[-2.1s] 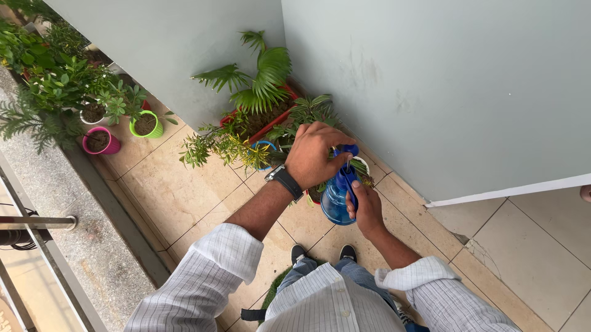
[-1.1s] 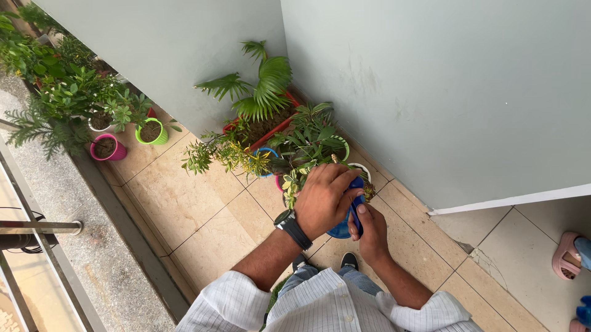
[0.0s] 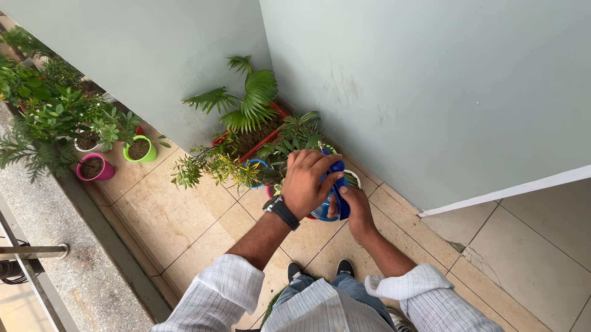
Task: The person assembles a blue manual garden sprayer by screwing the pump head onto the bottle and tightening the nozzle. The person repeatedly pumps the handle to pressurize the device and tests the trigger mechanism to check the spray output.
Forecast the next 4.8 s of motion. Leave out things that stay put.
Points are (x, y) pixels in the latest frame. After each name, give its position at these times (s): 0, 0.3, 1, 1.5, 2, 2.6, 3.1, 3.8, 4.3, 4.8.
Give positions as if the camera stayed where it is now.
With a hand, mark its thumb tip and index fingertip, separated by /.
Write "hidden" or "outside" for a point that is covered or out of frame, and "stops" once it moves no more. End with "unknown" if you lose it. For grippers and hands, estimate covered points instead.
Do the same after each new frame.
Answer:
blue pump spray bottle: (336, 196) (331, 192) (335, 190) (336, 191) (336, 198) (336, 199) (338, 208) (337, 210) (336, 210) (348, 225)
left hand: (341, 174)/(339, 156) (339, 161)/(337, 142) (343, 164)/(339, 145) (350, 155)/(346, 136) (348, 161)/(346, 142) (349, 164)/(346, 144) (341, 181)/(340, 164) (339, 184)/(337, 169) (339, 178)/(333, 159) (274, 192)/(271, 186)
right hand: (346, 187)/(335, 202) (343, 174)/(338, 195) (347, 173)/(341, 194) (354, 179)/(344, 200) (356, 186)/(344, 207) (358, 184)/(344, 205) (353, 187)/(344, 207) (352, 193)/(344, 214) (349, 200)/(345, 218) (359, 212)/(354, 228)

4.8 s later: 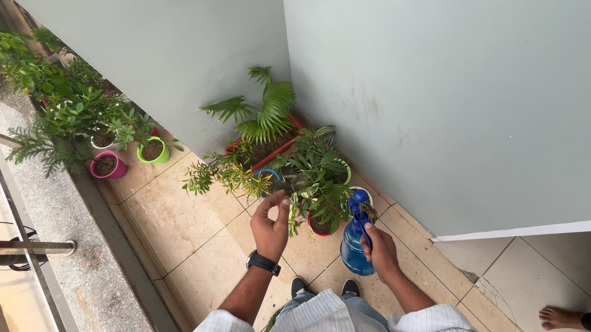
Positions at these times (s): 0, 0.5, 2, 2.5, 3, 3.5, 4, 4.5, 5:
blue pump spray bottle: (357, 238) (328, 223) (305, 170) (298, 172) (307, 173) (324, 174) (316, 156) (291, 151) (272, 155)
left hand: (286, 201)/(283, 194) (330, 212)/(318, 184) (301, 136)/(297, 118) (293, 133)/(290, 117) (311, 135)/(313, 121) (333, 136)/(336, 122) (320, 115)/(321, 100) (283, 115)/(282, 100) (261, 122)/(257, 107)
right hand: (369, 226)/(363, 242) (338, 210)/(333, 226) (320, 162)/(316, 179) (316, 166)/(311, 181) (329, 165)/(323, 179) (348, 167)/(340, 180) (338, 148)/(331, 163) (308, 144)/(304, 160) (287, 149)/(285, 166)

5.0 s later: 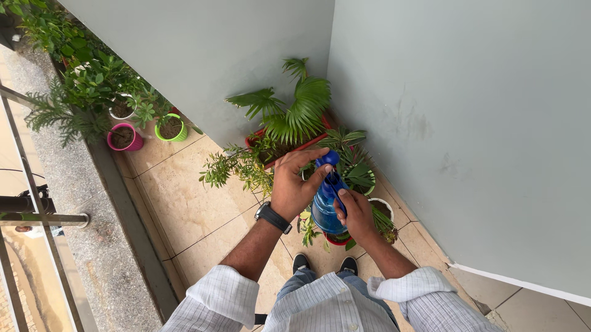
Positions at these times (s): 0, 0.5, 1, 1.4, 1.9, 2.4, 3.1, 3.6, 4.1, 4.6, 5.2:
blue pump spray bottle: (330, 201) (308, 197) (298, 193) (323, 192) (385, 189) (402, 188) (383, 181) (376, 175) (358, 166) (332, 164) (307, 163)
left hand: (329, 169)/(326, 151) (308, 165)/(302, 149) (298, 159)/(287, 143) (323, 159)/(316, 144) (386, 171)/(396, 137) (398, 192)/(403, 170) (383, 176)/(387, 187) (382, 174)/(386, 180) (369, 168)/(370, 166) (346, 169)/(344, 164) (319, 172)/(316, 164)
right hand: (342, 190)/(337, 207) (323, 187)/(319, 203) (315, 181)/(311, 198) (338, 180)/(334, 198) (401, 179)/(390, 195) (419, 177)/(407, 193) (396, 174)/(386, 191) (389, 170)/(377, 181) (374, 157)/(364, 170) (348, 155)/(340, 169) (321, 156)/(315, 171)

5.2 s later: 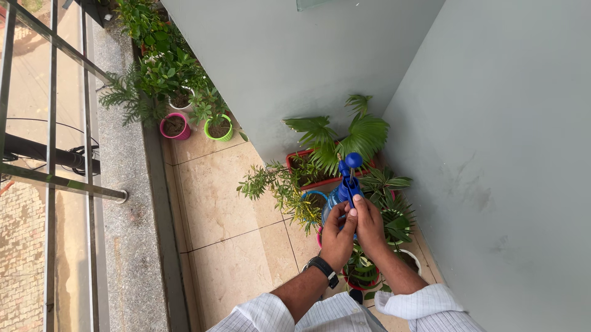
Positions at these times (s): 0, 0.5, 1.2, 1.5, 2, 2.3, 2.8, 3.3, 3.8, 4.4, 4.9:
blue pump spray bottle: (344, 200) (323, 186) (304, 177) (309, 175) (334, 182) (350, 184) (388, 194) (408, 224) (420, 266) (428, 287) (413, 289)
left hand: (354, 213)/(352, 203) (328, 201)/(330, 195) (300, 192)/(303, 185) (306, 195)/(308, 184) (337, 208)/(334, 183) (353, 224)/(351, 192) (370, 254)/(376, 225) (409, 266)/(413, 225) (419, 311)/(427, 266) outside/(436, 290) (413, 305)/(416, 299)
right hand: (360, 198)/(349, 210) (334, 187)/(326, 200) (307, 177)/(300, 189) (313, 176)/(306, 189) (344, 180)/(334, 192) (366, 179)/(355, 191) (410, 186)/(395, 198) (432, 225)/(416, 233) (442, 271)/(425, 280) (449, 297)/(432, 304) (427, 299)/(414, 304)

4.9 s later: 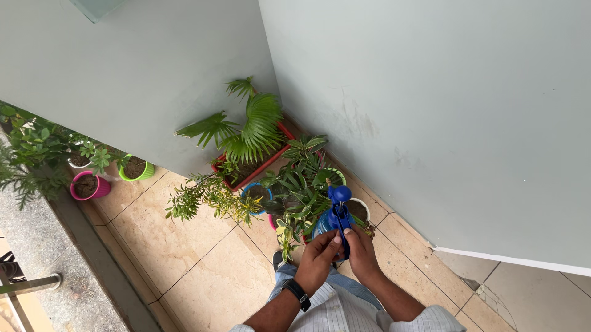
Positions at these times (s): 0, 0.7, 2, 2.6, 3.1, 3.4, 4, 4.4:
blue pump spray bottle: (334, 226) (336, 231) (326, 226) (320, 235) (318, 234) (313, 235) (316, 236) (316, 222)
left hand: (337, 240)/(342, 234) (335, 244)/(338, 237) (326, 237)/(329, 236) (322, 240)/(324, 241) (323, 240)/(325, 242) (322, 240)/(324, 242) (325, 239)/(326, 239) (320, 224)/(321, 227)
right hand: (347, 229)/(339, 238) (342, 239)/(330, 243) (330, 244)/(329, 244) (336, 220)/(340, 196) (320, 217)/(325, 192) (318, 212)/(318, 201) (325, 218)/(322, 200) (320, 200)/(317, 181)

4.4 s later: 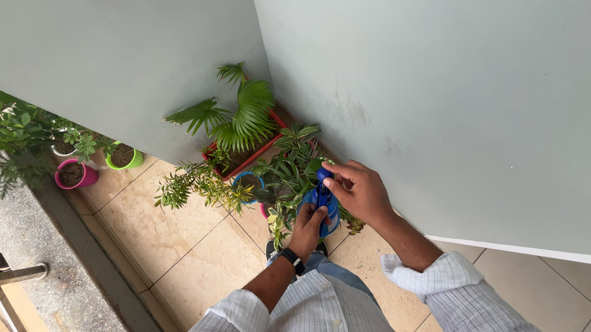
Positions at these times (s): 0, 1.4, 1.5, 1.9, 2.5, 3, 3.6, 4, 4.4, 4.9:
blue pump spray bottle: (320, 207) (333, 187) (336, 186) (345, 188) (371, 199) (379, 209) (362, 203) (334, 195) (314, 189) (308, 194)
left hand: (323, 209)/(324, 212) (333, 184)/(331, 189) (336, 184)/(335, 189) (345, 183)/(342, 190) (369, 192)/(365, 200) (378, 205)/(375, 212) (357, 200)/(356, 205) (326, 190)/(327, 195) (304, 182)/(307, 189) (301, 188)/(303, 194)
right hand: (326, 183)/(323, 165) (346, 159)/(352, 142) (350, 160)/(355, 143) (359, 161)/(365, 144) (393, 170)/(401, 153) (411, 187)/(421, 170) (392, 177)/(391, 160) (349, 166)/(349, 148) (326, 169)/(319, 137) (315, 172)/(314, 148)

